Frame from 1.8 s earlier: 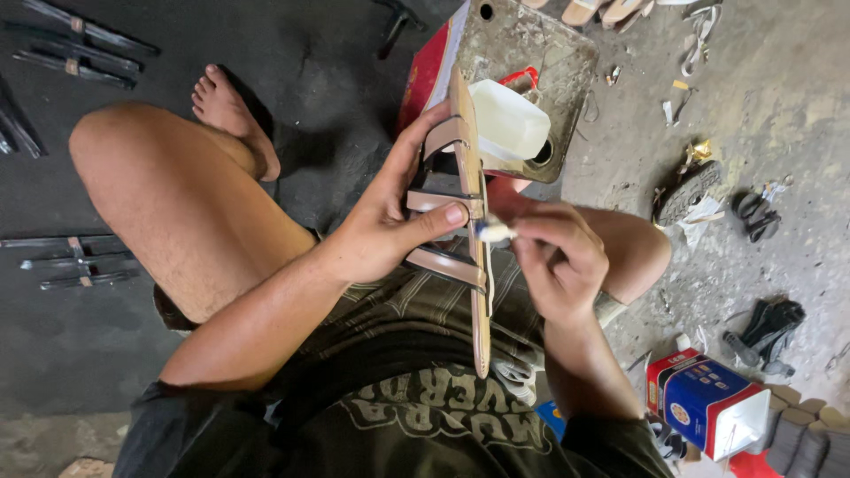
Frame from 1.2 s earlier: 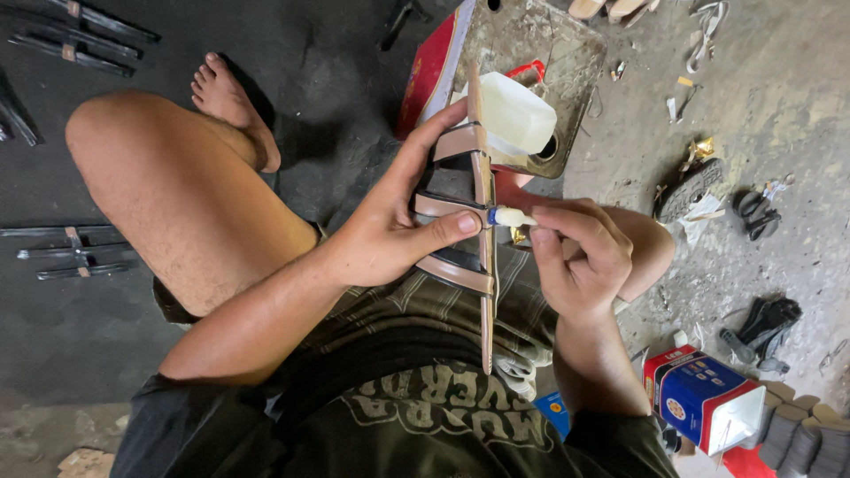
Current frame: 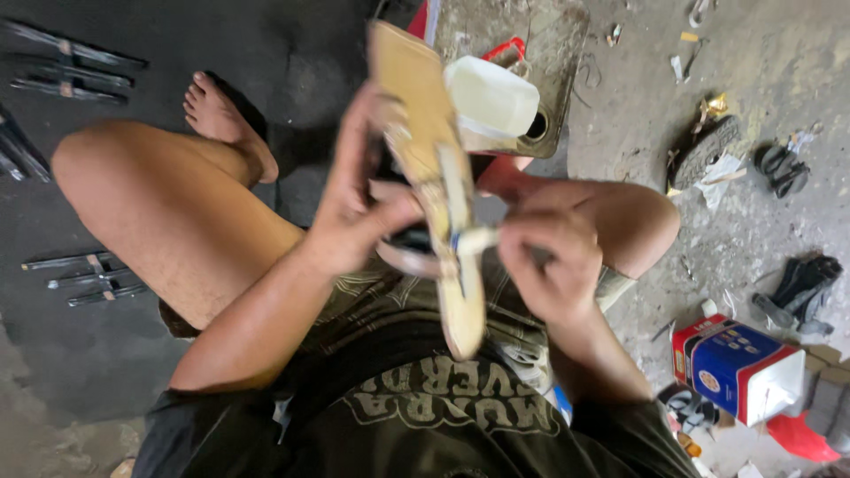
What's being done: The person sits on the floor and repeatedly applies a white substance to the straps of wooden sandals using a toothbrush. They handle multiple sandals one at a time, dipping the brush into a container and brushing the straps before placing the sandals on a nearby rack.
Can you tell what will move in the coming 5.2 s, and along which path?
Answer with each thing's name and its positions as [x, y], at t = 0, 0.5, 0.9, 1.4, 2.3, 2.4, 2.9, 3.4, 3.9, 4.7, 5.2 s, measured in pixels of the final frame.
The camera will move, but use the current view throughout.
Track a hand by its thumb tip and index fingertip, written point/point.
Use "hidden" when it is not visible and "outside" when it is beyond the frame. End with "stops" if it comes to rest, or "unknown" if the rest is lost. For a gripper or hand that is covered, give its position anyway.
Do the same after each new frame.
wooden sandal with pinkish-brown straps: [432, 186] [489, 93] [412, 90] [390, 71] [438, 98] [434, 100] [445, 105] [439, 108] [421, 104] [450, 124] [402, 123]
white and blue toothbrush: [494, 238] [550, 225] [486, 209] [545, 97] [471, 192] [464, 207] [482, 189] [476, 206] [478, 239] [562, 112] [567, 110]
left hand: [422, 211]/[378, 94] [382, 150]/[383, 124] [383, 165]/[411, 122] [352, 110]/[393, 83] [404, 154]/[433, 117] [404, 153]/[433, 115] [413, 158]/[444, 123] [407, 150]/[437, 112] [396, 136]/[443, 137] [445, 177]/[408, 118] [416, 164]/[381, 107]
right hand: [506, 236]/[510, 229] [500, 237]/[494, 203] [468, 222]/[464, 192] [507, 102]/[501, 91] [472, 193]/[475, 182] [470, 204]/[472, 195] [488, 191]/[487, 179] [474, 209]/[477, 198] [439, 244]/[472, 225] [545, 128]/[556, 108] [527, 107]/[523, 103]

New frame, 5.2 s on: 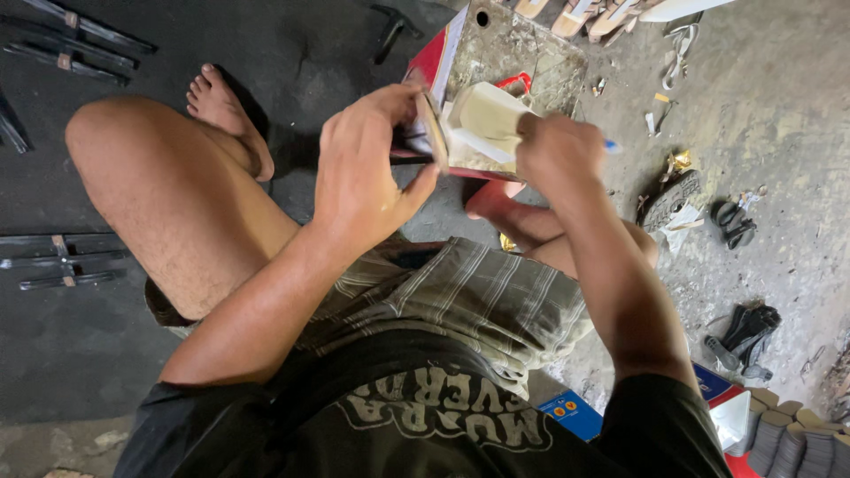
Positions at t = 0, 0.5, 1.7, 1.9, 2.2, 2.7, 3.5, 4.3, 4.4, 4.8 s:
wooden sandal with pinkish-brown straps: [428, 130] [481, 149] [488, 221] [485, 227] [476, 235] [473, 242] [472, 239] [457, 203] stops
white and blue toothbrush: [564, 142] [523, 226] [537, 200] [538, 203] [536, 202] [534, 209] [534, 214] [577, 264] [540, 283] [587, 287]
left hand: [433, 170]/[412, 112] [456, 216]/[461, 203] [474, 251]/[493, 168] [473, 253]/[492, 160] [469, 243]/[486, 148] [474, 224]/[485, 138] [472, 208]/[483, 131] [458, 193]/[467, 124] stops
right hand: [529, 135]/[525, 131] [524, 236]/[526, 218] [536, 205]/[542, 192] [531, 206]/[540, 194] [530, 204]/[538, 191] [530, 210]/[539, 198] [531, 215]/[538, 203] [533, 236]/[532, 222] [515, 234]/[503, 221] [551, 255]/[532, 232]

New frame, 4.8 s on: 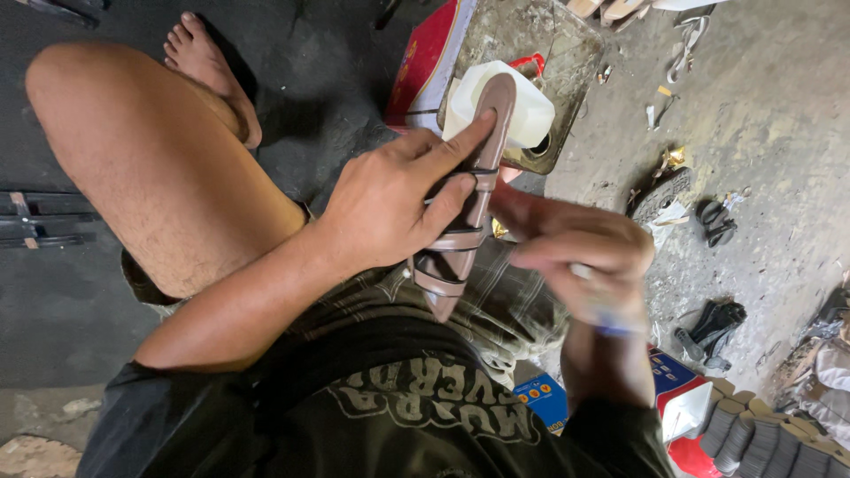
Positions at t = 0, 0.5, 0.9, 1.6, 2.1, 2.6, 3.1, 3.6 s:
wooden sandal with pinkish-brown straps: [467, 199] [473, 194] [442, 187] [466, 180] [482, 193] [484, 194] [483, 183] [474, 164]
white and blue toothbrush: [592, 289] [582, 200] [576, 149] [570, 193] [527, 228] [534, 231] [528, 255] hidden
left hand: [466, 180]/[482, 110] [417, 121]/[480, 128] [366, 116]/[459, 95] [456, 225]/[440, 68] [478, 234]/[466, 79] [480, 237]/[467, 83] [482, 224]/[459, 76] [454, 181]/[448, 83]
right hand: [557, 253]/[541, 229] [599, 322]/[588, 323] [580, 162]/[582, 140] [573, 197]/[566, 183] [528, 229]/[529, 217] [537, 229]/[540, 219] [534, 253]/[533, 242] [623, 302]/[602, 302]

